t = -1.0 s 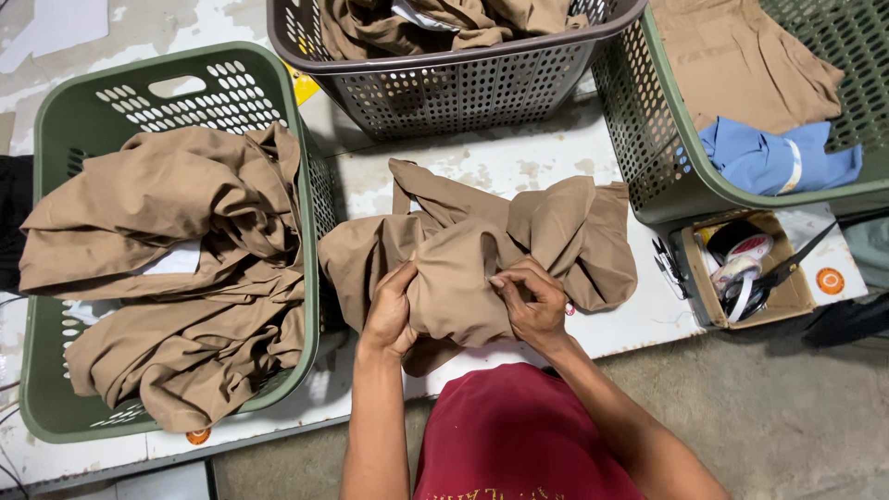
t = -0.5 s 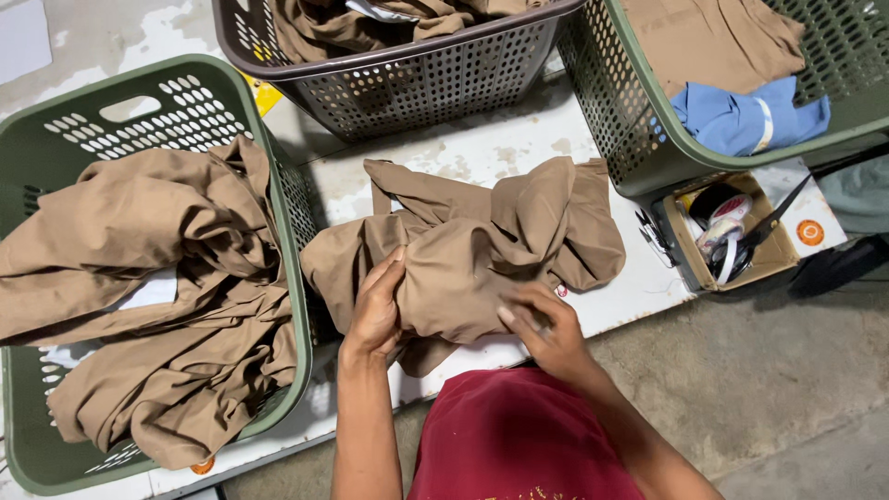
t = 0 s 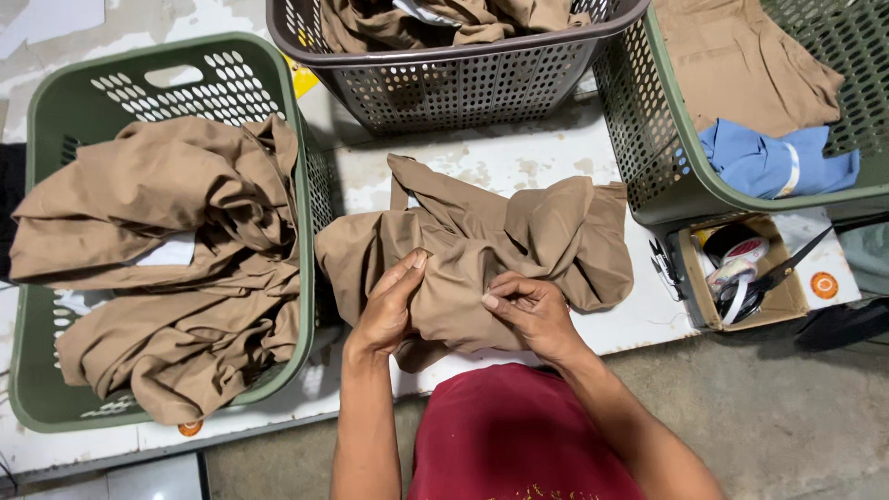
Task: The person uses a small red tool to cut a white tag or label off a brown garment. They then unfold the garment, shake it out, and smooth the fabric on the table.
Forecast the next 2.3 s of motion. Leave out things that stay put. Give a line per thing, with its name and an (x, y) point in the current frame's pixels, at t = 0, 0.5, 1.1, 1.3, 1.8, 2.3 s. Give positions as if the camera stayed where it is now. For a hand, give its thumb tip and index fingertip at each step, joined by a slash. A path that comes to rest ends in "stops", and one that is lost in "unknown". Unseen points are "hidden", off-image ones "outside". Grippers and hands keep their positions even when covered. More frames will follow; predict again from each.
brown garment: (472, 264) (481, 267) (485, 266) stops
left hand: (412, 265)/(427, 258) (422, 262)/(437, 272) (418, 278)/(420, 263) (414, 258)/(427, 258) (478, 308)/(462, 300) (422, 285)/(414, 295)
right hand: (485, 300)/(486, 296) (514, 310)/(510, 309) (517, 309)/(514, 312) (495, 383)/(497, 390) (538, 241)/(530, 223) (542, 319)/(525, 302)

